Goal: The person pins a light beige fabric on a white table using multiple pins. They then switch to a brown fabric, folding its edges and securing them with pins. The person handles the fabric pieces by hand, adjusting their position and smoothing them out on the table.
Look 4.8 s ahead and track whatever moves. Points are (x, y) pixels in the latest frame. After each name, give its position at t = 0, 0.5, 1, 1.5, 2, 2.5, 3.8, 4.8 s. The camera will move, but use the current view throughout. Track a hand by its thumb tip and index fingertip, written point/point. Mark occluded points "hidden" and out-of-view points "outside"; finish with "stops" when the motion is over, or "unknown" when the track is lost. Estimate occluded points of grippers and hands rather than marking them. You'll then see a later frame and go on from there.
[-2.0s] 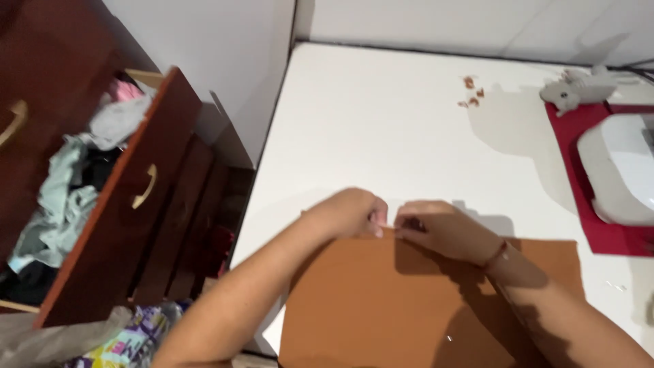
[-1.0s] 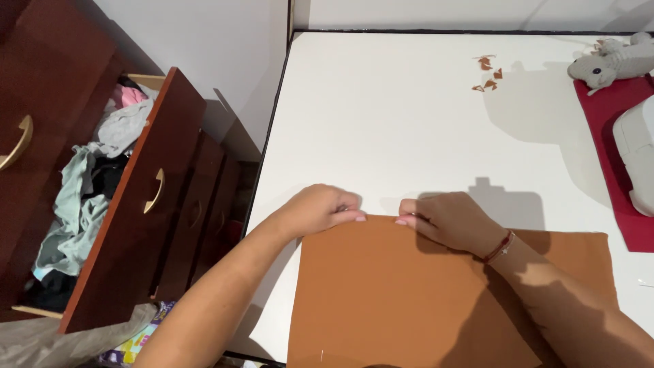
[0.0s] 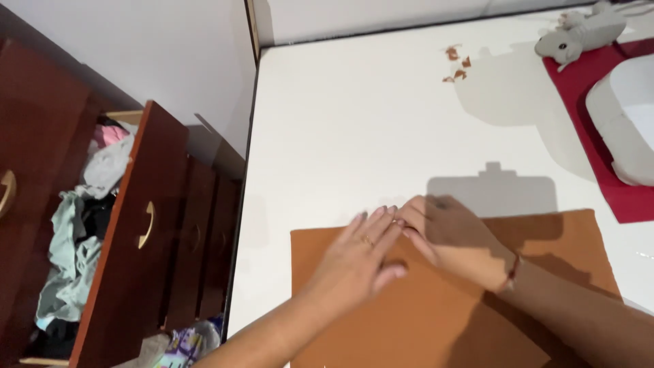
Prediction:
brown fabric panel with beige lining: (450, 296) (431, 330) (431, 330) (409, 269) (408, 257) (423, 302) (433, 286) (427, 286)
left hand: (396, 260)/(392, 218) (331, 267)/(320, 219) (320, 234)/(307, 195) (459, 212)/(447, 214) (469, 225)/(456, 227) (468, 240)/(461, 231) (478, 219)/(478, 220) (471, 223)/(453, 222)
right hand: (406, 231)/(400, 213) (399, 266)/(389, 211) (481, 242)/(465, 205) (476, 216)/(486, 219) (487, 217)/(502, 228) (499, 239)/(496, 223) (499, 218)/(490, 225) (499, 217)/(490, 217)

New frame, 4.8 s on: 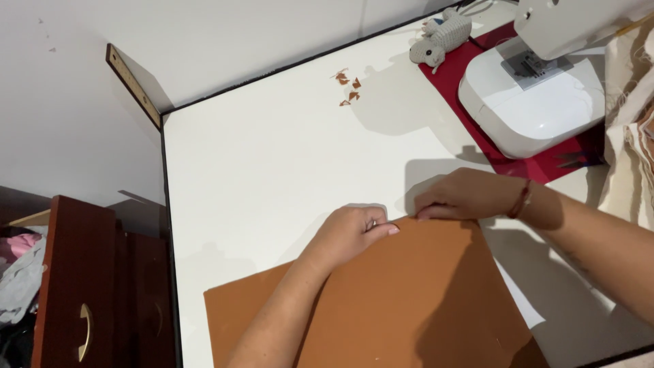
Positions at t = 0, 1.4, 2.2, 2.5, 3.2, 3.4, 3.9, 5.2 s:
brown fabric panel with beige lining: (373, 305) (374, 328) (374, 328) (374, 328) (391, 312) (393, 313) (400, 313) (400, 313)
yellow-headed sewing pin: hidden (541, 240) (544, 228) (546, 233) (345, 338) (319, 336) (277, 302) (278, 304)
yellow-headed sewing pin: hidden (543, 240) (548, 230) (549, 236) (348, 349) (336, 363) stops
left hand: (394, 233)/(379, 236) (252, 322)/(222, 284) (281, 302)/(263, 259) (272, 307)/(262, 265) (267, 301)/(252, 276) (268, 303)/(254, 273) (265, 311)/(263, 287) (270, 321)/(273, 296)
right hand: (417, 218)/(413, 220) (442, 267)/(433, 212) (552, 217)/(554, 219) (555, 221)/(560, 229) (355, 323)/(360, 318) (332, 317)/(337, 314) (294, 289)/(288, 288) (285, 295)/(292, 289)

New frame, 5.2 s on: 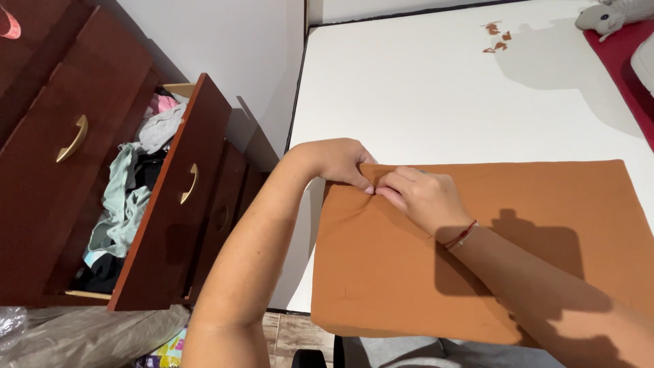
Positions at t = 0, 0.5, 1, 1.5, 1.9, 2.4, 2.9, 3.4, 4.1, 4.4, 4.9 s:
brown fabric panel with beige lining: (480, 248) (478, 248) (477, 249) (477, 250) (477, 249) (478, 250) (478, 248) (469, 259) (451, 255) stops
yellow-headed sewing pin: (435, 232) (435, 232) (435, 232) (435, 232) (435, 232) (435, 232) (435, 232) (513, 210) (623, 178) stops
left hand: (369, 196)/(372, 185) (363, 200)/(371, 188) (364, 198)/(371, 192) (367, 198)/(371, 192) (364, 198)/(368, 191) (367, 198)/(370, 192) (365, 165)/(346, 172) (486, 172)/(455, 170) (570, 184)/(559, 178) (577, 186)/(571, 179) (580, 183)/(579, 174)
right hand: (382, 189)/(387, 187) (385, 193)/(393, 191) (386, 190)/(394, 191) (384, 188)/(391, 188) (386, 191)/(392, 189) (383, 192)/(388, 188) (433, 214)/(432, 207) (538, 181)/(534, 180) (617, 193)/(611, 174) (617, 194)/(611, 173) (611, 186)/(608, 171)

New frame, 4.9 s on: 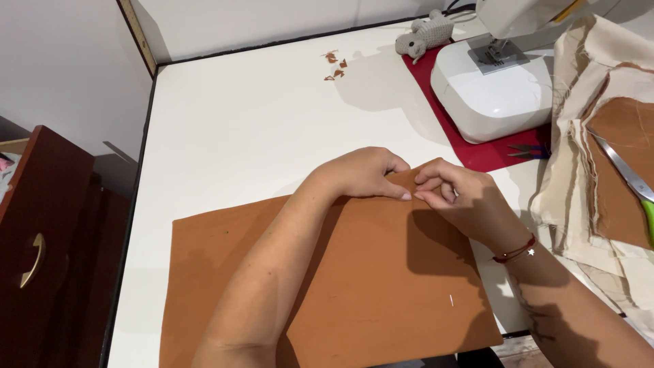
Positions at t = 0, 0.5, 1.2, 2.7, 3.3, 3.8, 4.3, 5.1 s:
brown fabric panel with beige lining: (329, 278) (329, 278) (328, 277) (459, 254) (278, 225) (277, 226) (385, 287) (331, 276)
yellow-headed sewing pin: (225, 232) (225, 232) (225, 232) (201, 200) (169, 345) outside outside outside
left hand: (403, 197)/(406, 187) (398, 197)/(403, 190) (397, 200)/(404, 200) outside outside outside outside (223, 305)/(211, 256)

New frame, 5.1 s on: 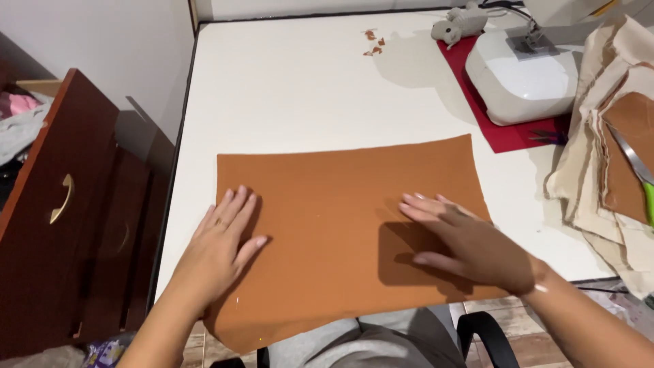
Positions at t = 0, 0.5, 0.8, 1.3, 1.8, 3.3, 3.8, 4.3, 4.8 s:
brown fabric panel with beige lining: (349, 233) (349, 233) (349, 233) (378, 246) (374, 247) (372, 250) (357, 227) stops
left hand: (264, 240)/(254, 196) (246, 217)/(229, 171) (328, 160)/(331, 134) (489, 181)/(482, 177) (481, 165)/(479, 168) (481, 154)/(473, 146) (445, 116)/(442, 110) (242, 214)/(242, 196) (234, 238)/(225, 212)
right hand: (415, 259)/(400, 206) (454, 188)/(452, 145) (481, 182)/(484, 199) (488, 201)/(482, 206) (487, 203)/(495, 213) (529, 259)/(498, 238) (483, 217)/(456, 201) (377, 208)/(348, 197) (249, 207)/(214, 203)

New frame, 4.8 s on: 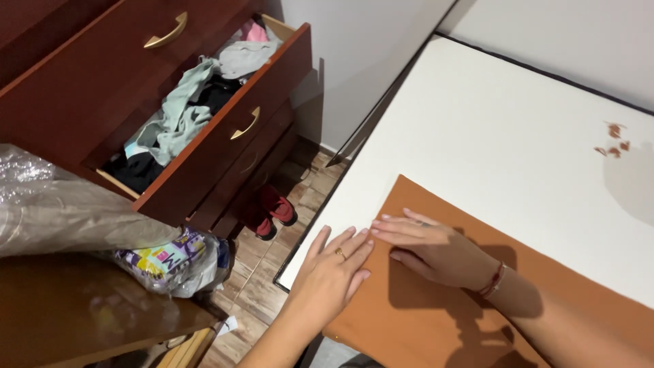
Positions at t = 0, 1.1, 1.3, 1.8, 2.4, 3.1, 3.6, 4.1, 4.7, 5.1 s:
brown fabric panel with beige lining: (470, 302) (470, 302) (470, 302) (470, 302) (470, 325) (467, 326) (462, 327) (462, 324) (461, 323) (476, 264)
left hand: (368, 271)/(373, 242) (377, 271)/(369, 234) (386, 266)/(373, 219) (371, 299)/(358, 240) (485, 218)/(475, 218) (496, 235)/(508, 231) (498, 251)/(507, 243) (511, 239)/(504, 239) (509, 236)/(489, 228) (503, 228)/(485, 224)
right hand: (397, 253)/(375, 235) (392, 228)/(374, 211) (392, 224)/(372, 195) (388, 223)/(390, 160) (519, 245)/(519, 244) (523, 248)/(526, 248) (522, 265)/(531, 260) (536, 247)/(536, 255) (526, 240)/(522, 239) (515, 237)/(518, 241)

